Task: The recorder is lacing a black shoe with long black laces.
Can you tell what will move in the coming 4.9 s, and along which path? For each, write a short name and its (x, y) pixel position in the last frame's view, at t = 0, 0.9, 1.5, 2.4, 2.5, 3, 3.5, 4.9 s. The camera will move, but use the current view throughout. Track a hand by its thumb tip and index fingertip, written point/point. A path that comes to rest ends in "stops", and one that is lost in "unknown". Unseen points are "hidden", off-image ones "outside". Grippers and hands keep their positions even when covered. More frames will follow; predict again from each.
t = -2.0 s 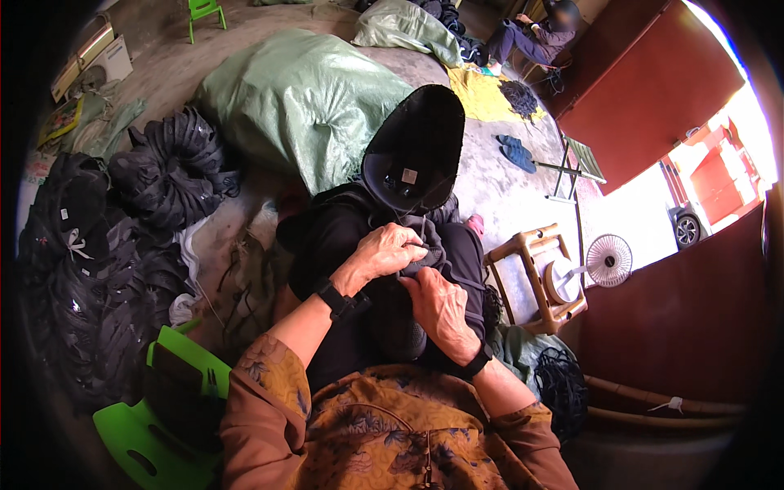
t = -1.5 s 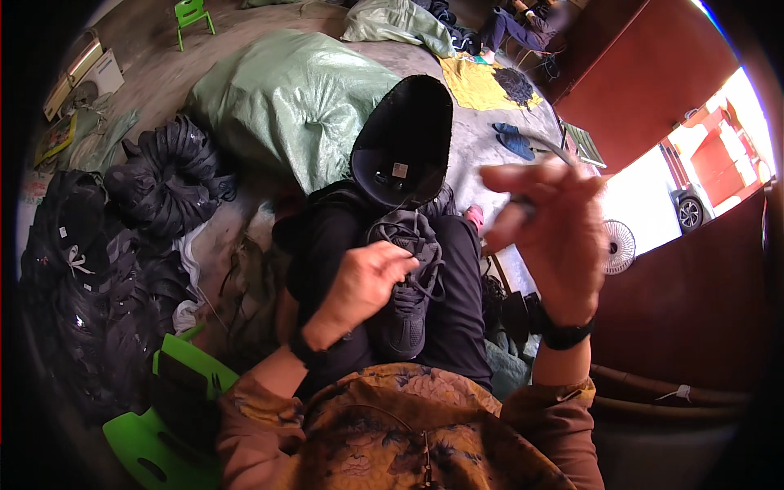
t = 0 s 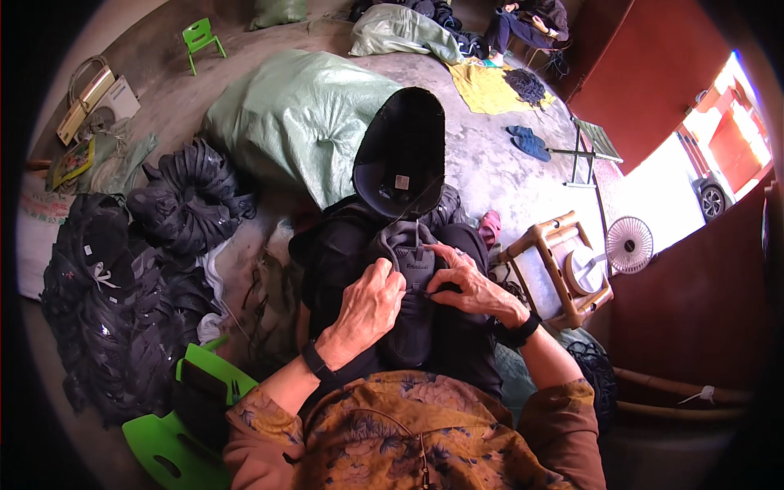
long black shoelace: (408, 289) (386, 285) (358, 276) (402, 291) (405, 293) (392, 286) (345, 296) (407, 289)
left hand: (401, 293)/(400, 284) (339, 259)/(333, 270) (249, 238)/(251, 240) (395, 300)/(393, 297) (396, 306)/(394, 304) (357, 260)/(355, 262) (93, 287)/(94, 275) (401, 294)/(401, 293)
right hand: (436, 303)/(431, 295) (447, 276)/(437, 266) (426, 303)/(429, 288) (434, 299)/(431, 290) (433, 298)/(430, 289) (443, 281)/(431, 272) (437, 258)/(428, 242) (431, 262)/(423, 248)

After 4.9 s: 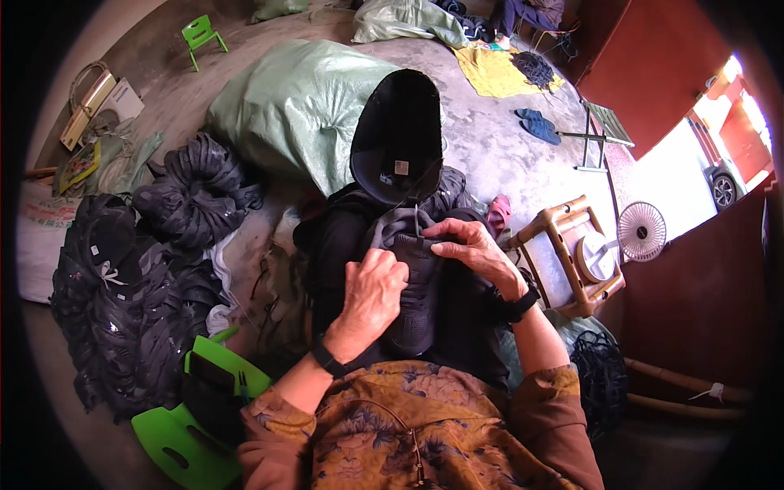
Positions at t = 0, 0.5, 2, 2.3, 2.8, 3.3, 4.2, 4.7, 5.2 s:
left hand: (403, 282)/(402, 281) (404, 281)/(405, 279) (370, 274)/(370, 269) (360, 257)/(362, 256) (263, 243)/(271, 239) (154, 259)/(156, 252) (387, 285)/(384, 282) (381, 279)/(380, 273) (390, 273)/(388, 274)
right hand: (433, 249)/(426, 235) (434, 249)/(427, 236) (574, 300)/(577, 287) (466, 285)/(446, 288) (592, 252)/(582, 251) (630, 286)/(627, 280) (444, 278)/(451, 276) stops

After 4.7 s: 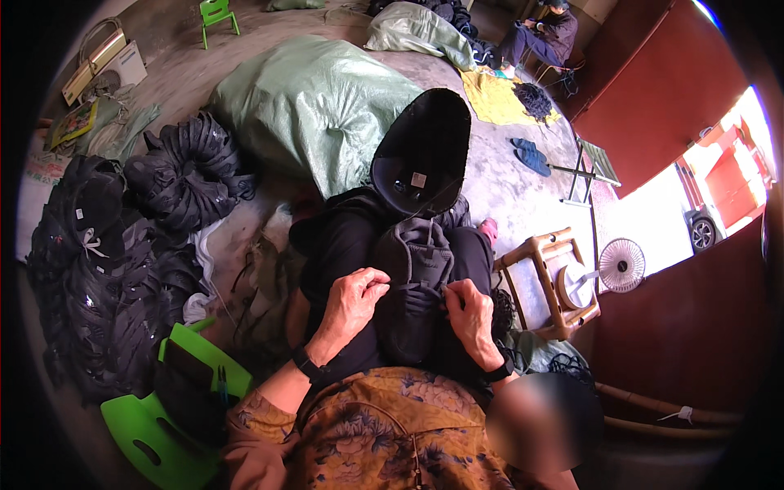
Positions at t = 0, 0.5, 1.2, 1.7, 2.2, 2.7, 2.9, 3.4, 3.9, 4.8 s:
long black shoelace: (418, 290) (419, 289) (423, 279) (424, 278) (460, 277) (490, 273) (442, 286) (424, 279) (429, 272) (451, 275)
left hand: (385, 285)/(384, 279) (395, 281)/(393, 281) (402, 285)/(402, 282) (397, 277)/(399, 276) (432, 292)/(434, 289) (442, 290)/(439, 280) (422, 284)/(427, 271) (407, 282)/(401, 278) (416, 279)/(422, 258) (396, 224)/(404, 236)
right hand: (447, 288)/(452, 290) (446, 288)/(450, 288) (448, 294)/(446, 277) (446, 280)/(449, 275) (542, 225)/(530, 226) (716, 189)/(713, 176) (650, 231)/(642, 224) (468, 279)/(466, 280) (494, 245)/(483, 250) (711, 208)/(704, 194)

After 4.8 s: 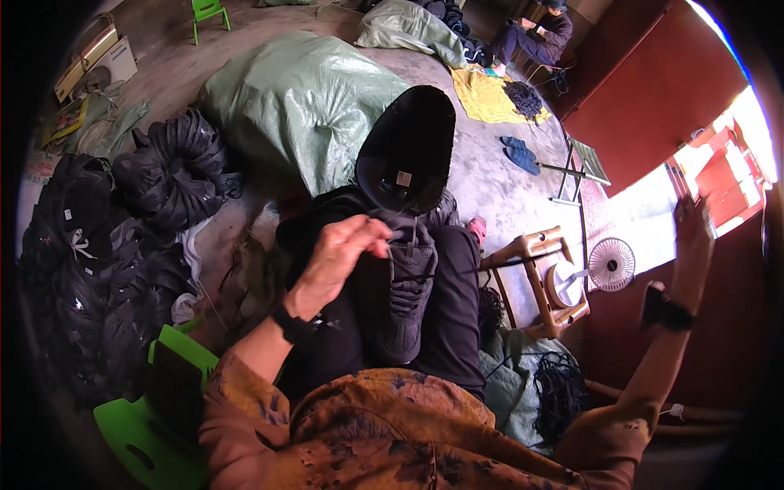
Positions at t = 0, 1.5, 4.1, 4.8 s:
long black shoelace: (435, 274) (402, 284) (478, 250) (415, 261)
left hand: (378, 226)/(386, 238) (372, 279)/(368, 277) (414, 293)/(414, 285) (375, 277)/(387, 264)
right hand: (699, 205)/(691, 192) (433, 283)/(434, 286) (703, 103)/(691, 83) (458, 255)/(448, 248)

